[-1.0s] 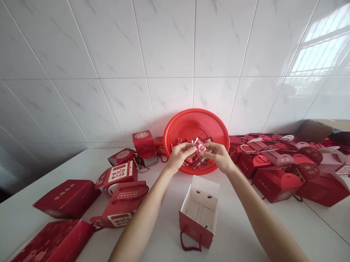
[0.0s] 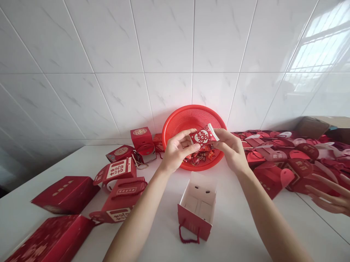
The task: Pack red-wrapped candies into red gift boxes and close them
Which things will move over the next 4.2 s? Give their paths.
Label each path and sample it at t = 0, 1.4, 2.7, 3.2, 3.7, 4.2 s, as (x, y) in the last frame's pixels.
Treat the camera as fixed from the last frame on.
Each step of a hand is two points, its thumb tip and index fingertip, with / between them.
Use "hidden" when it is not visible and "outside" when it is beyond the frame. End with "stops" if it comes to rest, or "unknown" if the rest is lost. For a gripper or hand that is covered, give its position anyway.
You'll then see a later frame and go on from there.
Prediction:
bunch of red-wrapped candies: (203, 136) (225, 136) (216, 140) (214, 140) (206, 142) (206, 172)
left hand: (201, 145)/(197, 131) (195, 154)/(198, 153) (194, 160)/(196, 162) (193, 152)/(197, 150) (202, 146)/(199, 132) (202, 184)/(209, 167)
right hand: (213, 142)/(207, 132) (222, 132)/(224, 131) (213, 138)/(216, 138) (211, 139)/(213, 139) (207, 141)/(206, 140) (209, 173)/(205, 174)

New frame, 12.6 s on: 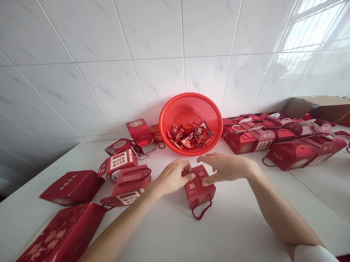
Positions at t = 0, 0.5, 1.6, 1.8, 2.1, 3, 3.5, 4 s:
red gift box with cord handles: (199, 186) (198, 184) (208, 183) (208, 185) (208, 186) (269, 154) (265, 155) (272, 155)
left hand: (193, 175)/(189, 175) (196, 178)/(195, 164) (208, 174)/(210, 163) (213, 182)/(212, 160) (219, 199)/(217, 163) (217, 206)/(226, 199) (219, 210)/(228, 207) (217, 210)/(226, 212)
right hand: (202, 185)/(199, 169) (214, 194)/(213, 183) (206, 180)/(209, 176) (205, 178)/(211, 175) (209, 172)/(208, 179) (272, 141)/(271, 144) (258, 150)/(263, 144) (270, 154)/(269, 148)

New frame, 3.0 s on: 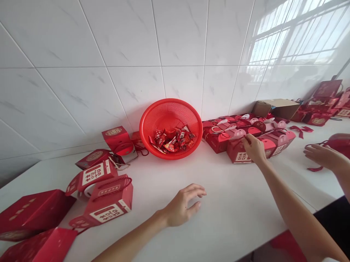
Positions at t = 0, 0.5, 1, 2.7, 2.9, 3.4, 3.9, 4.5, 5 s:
red gift box with cord handles and cream label: (108, 203) (108, 203) (108, 203) (108, 203) (107, 204) (161, 195) (162, 194) (167, 176) (165, 179)
left hand: (200, 206)/(207, 198) (202, 210)/(210, 205) (201, 211)/(209, 211) unknown
right hand: (242, 139)/(242, 142) (233, 148)/(237, 143) (242, 151)/(242, 146) (204, 158)/(202, 148) (180, 176)/(175, 167) (166, 184)/(167, 180) (167, 183)/(170, 181) (171, 172)/(170, 170) (169, 174)/(167, 166)

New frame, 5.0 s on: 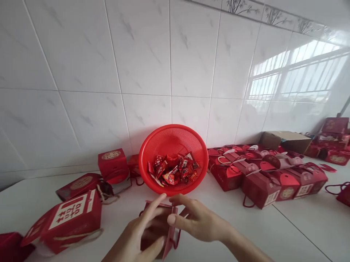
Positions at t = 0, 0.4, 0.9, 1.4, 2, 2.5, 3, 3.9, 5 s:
red gift box with cord handles and cream label: (160, 229) (161, 227) (164, 223) (163, 229) (172, 226) (166, 224) stops
bunch of red and white wrapped candies: hidden hidden hidden hidden hidden hidden hidden (180, 163) (188, 188)
left hand: (166, 233)/(167, 194) (165, 238)/(169, 195) (156, 232)/(163, 192) (163, 258)/(163, 201) (184, 246)/(174, 215) (173, 177)/(176, 177) (173, 166)/(176, 169) (176, 162)/(179, 162) (189, 157)/(187, 158)
right hand: (167, 223)/(166, 206) (178, 228)/(163, 208) (183, 221)/(173, 206) (185, 220)/(173, 201) (185, 191)/(175, 196) (191, 181)/(180, 192) (187, 191)/(183, 196) (191, 184)/(184, 190) (189, 181)/(184, 193)

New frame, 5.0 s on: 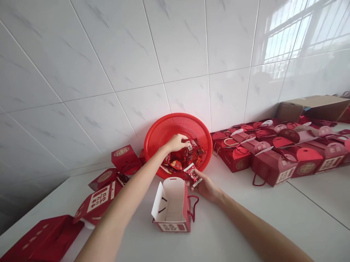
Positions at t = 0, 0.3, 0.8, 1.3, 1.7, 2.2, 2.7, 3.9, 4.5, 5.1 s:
left hand: (191, 145)/(190, 146) (193, 166)/(193, 164) (173, 162)/(178, 161) (174, 164)/(174, 166) (175, 165)/(175, 168) (168, 172)/(173, 171) (167, 156)/(173, 157) (186, 168)/(193, 168) (190, 163)/(196, 161) (195, 158)/(194, 156)
right hand: (193, 168)/(189, 179) (197, 165)/(189, 176) (191, 180)/(190, 179) (190, 181)/(189, 180) (190, 180)/(189, 180) (190, 180)/(189, 181) (190, 180)/(189, 180) (190, 180)/(189, 179) (190, 183)/(188, 180) (191, 184)/(190, 181)

